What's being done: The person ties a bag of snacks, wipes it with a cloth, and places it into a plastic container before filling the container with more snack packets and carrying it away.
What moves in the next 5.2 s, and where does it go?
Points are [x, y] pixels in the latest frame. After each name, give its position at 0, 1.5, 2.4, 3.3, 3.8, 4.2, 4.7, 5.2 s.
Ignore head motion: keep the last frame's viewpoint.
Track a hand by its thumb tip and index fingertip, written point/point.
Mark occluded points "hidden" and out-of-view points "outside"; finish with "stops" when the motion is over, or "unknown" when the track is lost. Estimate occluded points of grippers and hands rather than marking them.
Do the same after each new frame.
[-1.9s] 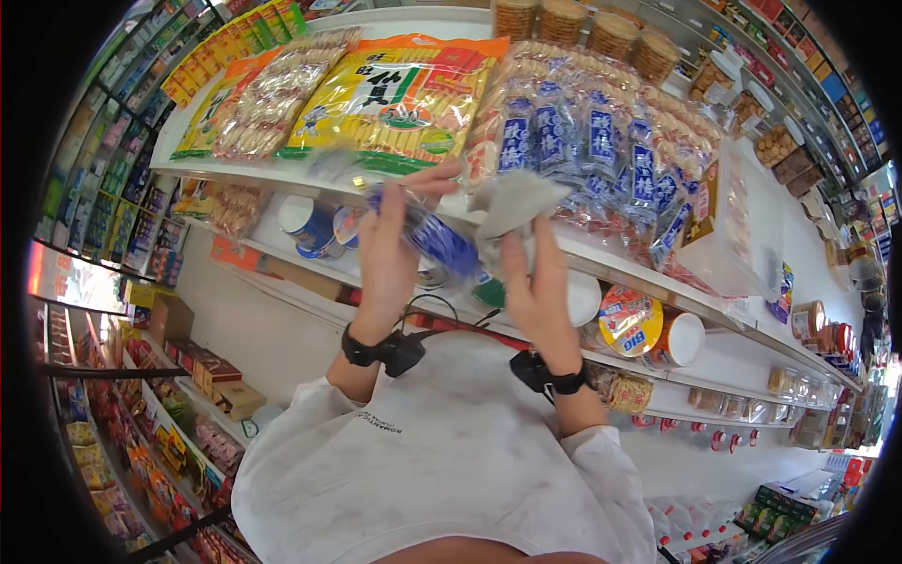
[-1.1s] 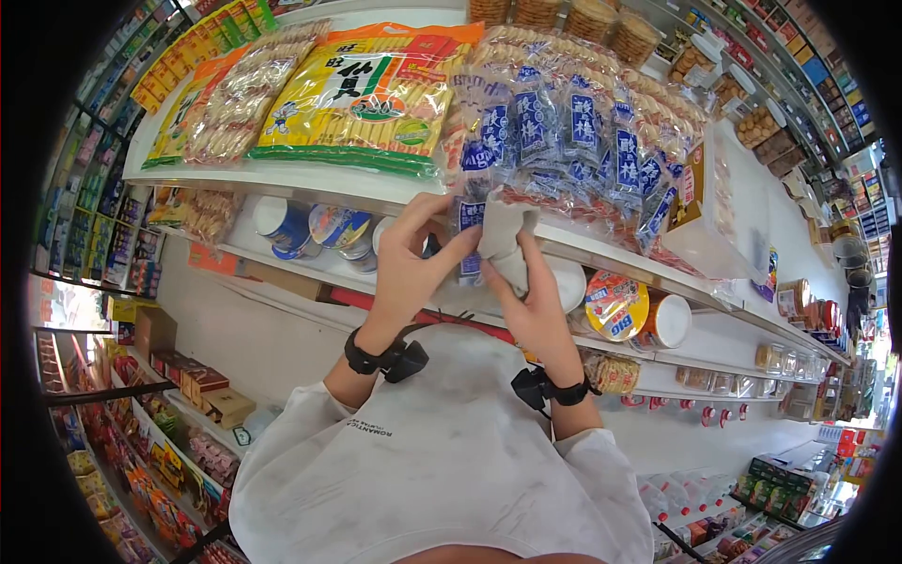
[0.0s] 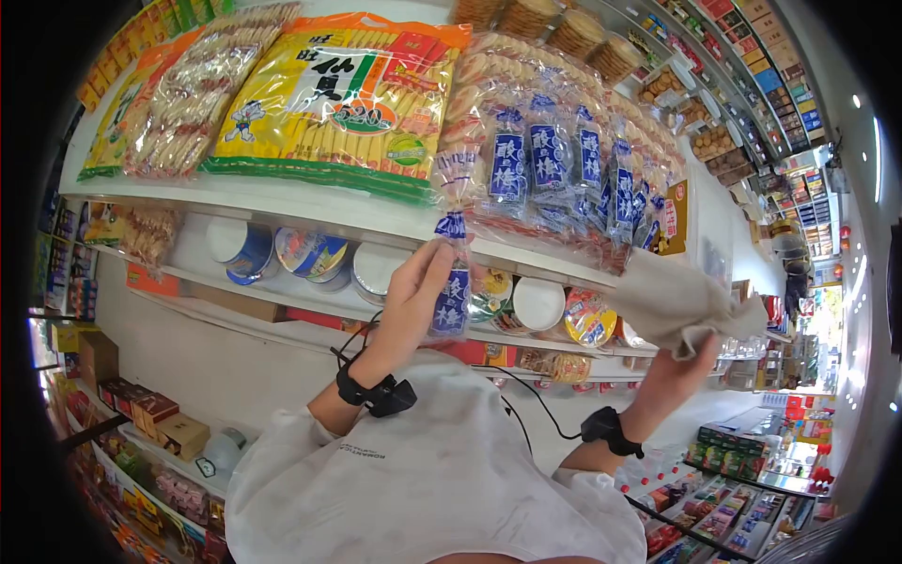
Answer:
grey cleaning cloth: [679, 303] [430, 156] stops
blue-labelled clear snack packet: [451, 282] [407, 248] [395, 242] [406, 235] [428, 213] [468, 212] [452, 222] [436, 216]
blue-labelled clear snack packet: [589, 155] [580, 159] [494, 184] [436, 249] [451, 241] [474, 231] [467, 243] [453, 241]
blue-labelled clear snack packet: [651, 233] [651, 233] [651, 233] [650, 244] [660, 271] [657, 281] [680, 296] [739, 320]
left hand: [445, 248]/[469, 254] [373, 207]/[400, 189] [405, 220]/[388, 198] [448, 251]/[423, 210] [466, 237]/[443, 197] [491, 219]/[496, 197] [473, 232]/[478, 221] [463, 233]/[455, 212]
right hand: [690, 340]/[716, 325] [584, 198]/[609, 164] [492, 264]/[492, 240] [624, 275]/[638, 257] [670, 306]/[683, 287] [680, 319]/[678, 294] [673, 324]/[708, 297] [730, 326]/[744, 332]

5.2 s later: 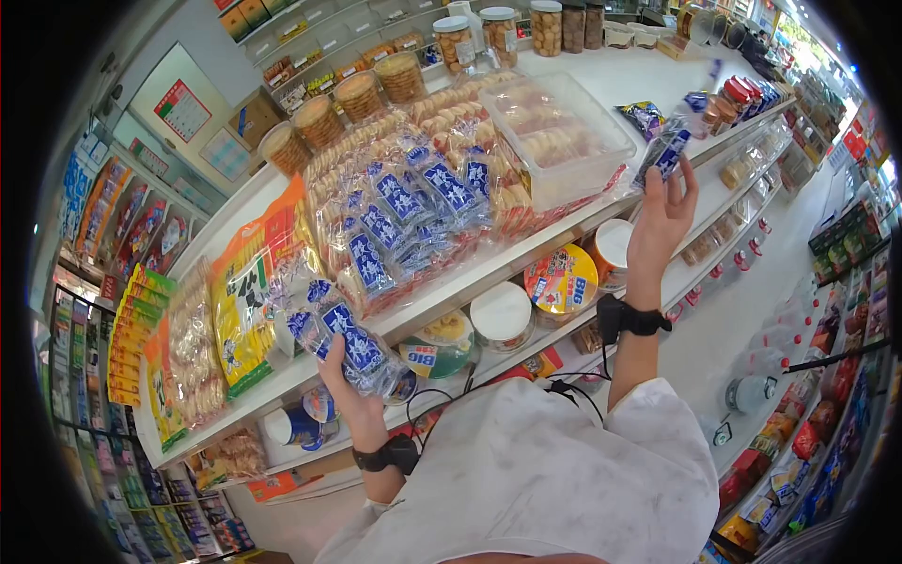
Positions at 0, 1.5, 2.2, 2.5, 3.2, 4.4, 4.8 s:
blue-labelled clear snack packet: [317, 343] [316, 353] [314, 346] [314, 349] [324, 350] [334, 366] [358, 355]
blue-labelled clear snack packet: [352, 343] [353, 355] [352, 350] [352, 350] [359, 352] [372, 364] [398, 352]
blue-labelled clear snack packet: [665, 151] [649, 225] [615, 219] [595, 105] [542, 146] [549, 131] [546, 133]
left hand: [336, 340]/[334, 327] [333, 349]/[337, 340] [334, 348]/[339, 340] [330, 346]/[336, 338] [340, 348]/[341, 337] [355, 364]/[341, 348] [385, 358]/[344, 339]
right hand: [649, 172]/[680, 156] [603, 229]/[652, 184] [574, 220]/[614, 172] [571, 122]/[615, 79] [532, 158]/[551, 122] [555, 122]/[568, 96] [561, 127]/[551, 85]

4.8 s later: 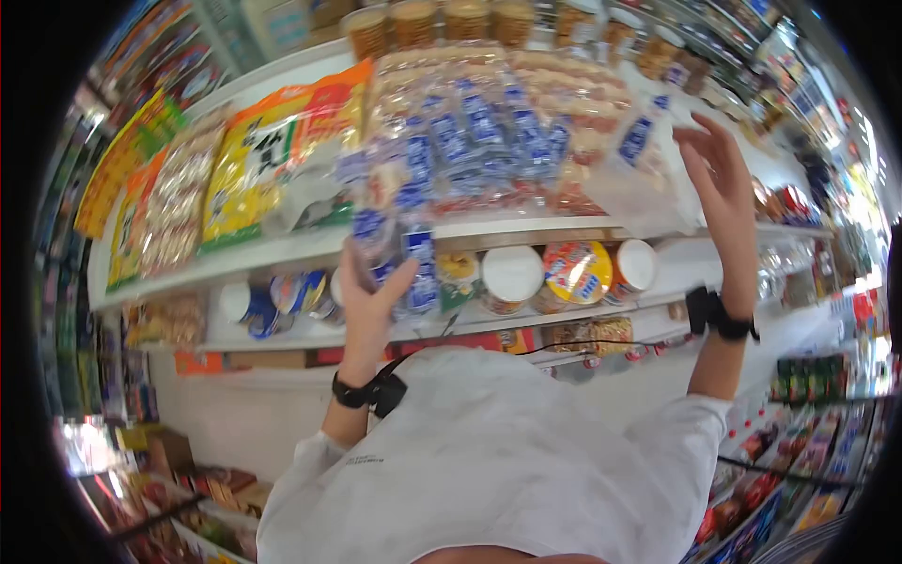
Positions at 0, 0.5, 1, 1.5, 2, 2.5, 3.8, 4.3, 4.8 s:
blue-labelled clear snack packet: [375, 251] [446, 311] [457, 343] [448, 280] [445, 245] [447, 259] [445, 254] [531, 251] [610, 232]
blue-labelled clear snack packet: [419, 265] [493, 284] [530, 327] [504, 271] [487, 243] [723, 169] [673, 159] stops
left hand: [407, 266]/[365, 230] [469, 325]/[451, 277] [491, 351]/[469, 304] [486, 325]/[440, 235] [474, 263]/[451, 221] [450, 249]/[438, 225] [457, 247]/[443, 228] [522, 285]/[509, 207] [554, 273]/[561, 191]
right hand: [673, 141]/[679, 105] [496, 320]/[497, 245] [515, 355]/[507, 288] [519, 306]/[529, 232] [516, 270]/[524, 212] [742, 195]/[760, 181] [696, 144]/[713, 142] [530, 285]/[547, 227] [596, 236]/[618, 194]

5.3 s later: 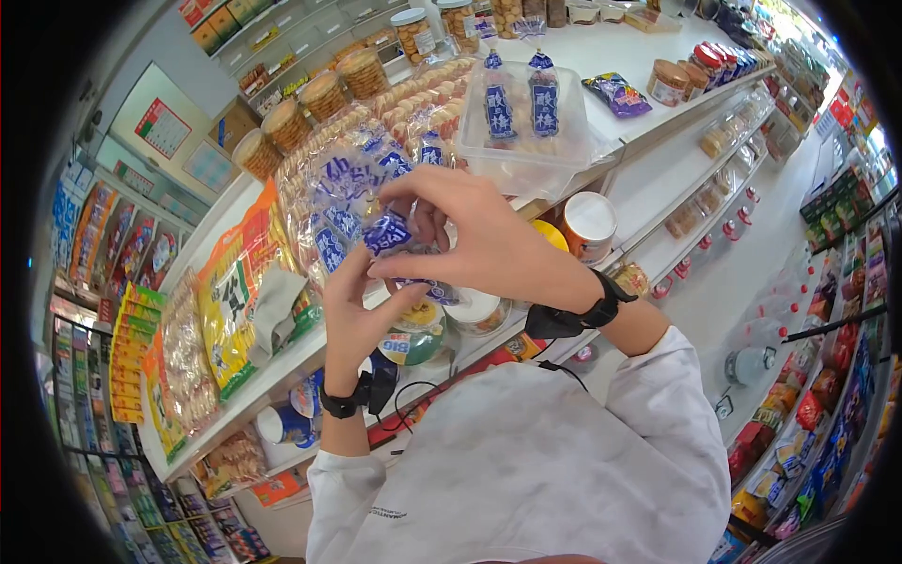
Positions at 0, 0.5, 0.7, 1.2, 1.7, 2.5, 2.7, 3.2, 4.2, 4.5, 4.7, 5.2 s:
blue-labelled clear snack packet: [399, 251] [331, 233] [326, 236] [331, 243] [336, 243] [317, 238] [281, 279] stops
blue-labelled clear snack packet: [498, 110] [498, 110] [498, 110] [498, 110] [498, 99] [410, 195] [388, 249] [403, 301] [407, 296] [401, 282] [401, 282] [343, 275]
left hand: [422, 290]/[399, 250] [339, 233]/[316, 216] [322, 234]/[307, 219] [294, 263]/[284, 248] [295, 263]/[285, 246] [336, 247]/[285, 217] [406, 292]/[359, 228] [358, 306]/[381, 277] [369, 317]/[363, 273] [385, 320]/[336, 263] [386, 319]/[345, 268] [354, 306]/[301, 284]
right hand: [388, 275]/[390, 206] [524, 71]/[517, 57] [533, 61]/[525, 57] [491, 84]/[485, 88] [511, 75]/[501, 66] [435, 182]/[413, 131] [389, 238]/[375, 189] [417, 270]/[425, 209] [409, 269]/[418, 226] [420, 245]/[438, 211] [420, 244]/[438, 210] [404, 306]/[397, 279]

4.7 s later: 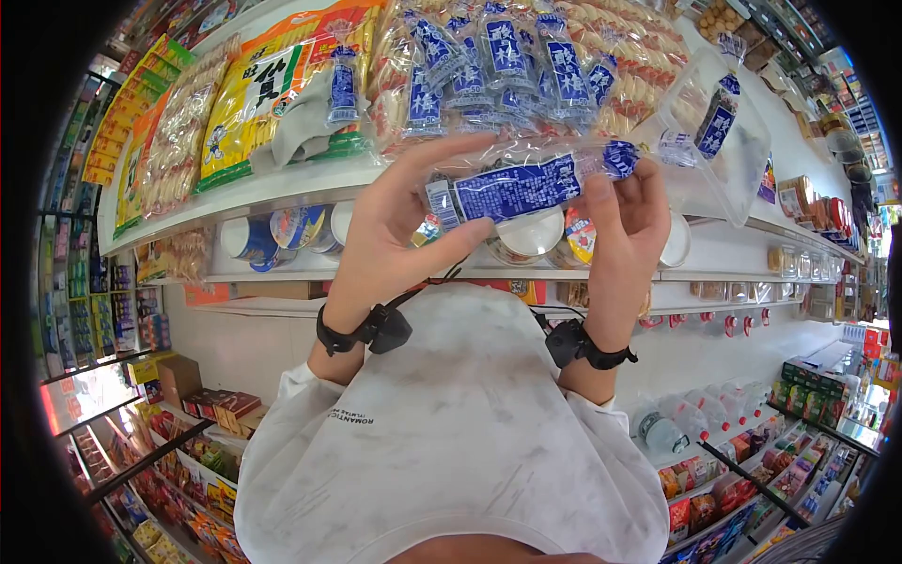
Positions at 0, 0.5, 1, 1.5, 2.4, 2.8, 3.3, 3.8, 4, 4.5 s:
blue-labelled clear snack packet: [514, 189] [452, 135] [440, 140] [467, 166] [726, 108] [720, 127] [719, 128] [709, 125] [711, 125] [755, 118]
left hand: [488, 231]/[476, 135] [451, 186]/[402, 116] [452, 190]/[405, 125] [456, 202]/[438, 133] [412, 194]/[417, 154] [402, 204]/[408, 171] [402, 192]/[408, 168] [410, 195]/[417, 173] [418, 194]/[426, 172] [407, 189]/[416, 168]
right hand: [580, 175]/[613, 152] [574, 268]/[584, 224] [479, 468]/[493, 460] [495, 252]/[520, 164] [742, 113]/[749, 111] [747, 110]/[747, 103] [733, 119]/[727, 111] [737, 122]/[731, 103] [743, 116]/[732, 89] [789, 123]/[790, 114]

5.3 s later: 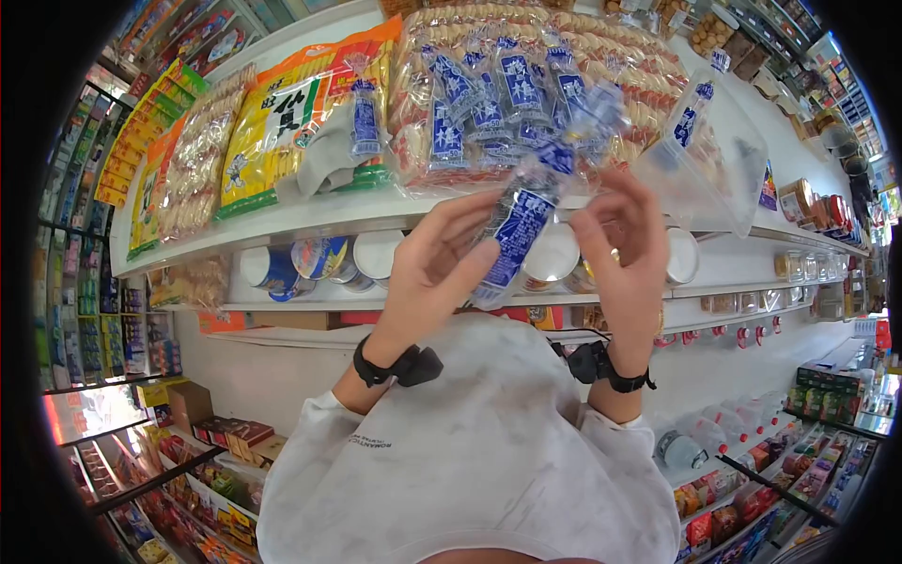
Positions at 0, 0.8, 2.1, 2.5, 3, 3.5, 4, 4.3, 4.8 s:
blue-labelled clear snack packet: [519, 228] [539, 267] [600, 220] [756, 155] [745, 154] [766, 149] [722, 154] [738, 159] [751, 166]
left hand: [497, 253]/[492, 190] [502, 230]/[517, 200] [578, 254]/[590, 194] [639, 230]/[683, 185] [711, 228]/[758, 176] [733, 184]/[772, 158] [723, 136]/[726, 128] [704, 128]/[705, 109] [713, 149]/[713, 124]
right hand: [573, 215]/[599, 177] [556, 238]/[576, 205] [629, 258]/[655, 214] [780, 171]/[798, 161] [763, 174]/[779, 164] [776, 162]/[787, 148] [745, 141]/[755, 141] [759, 146]/[772, 137] [764, 132]/[776, 128]

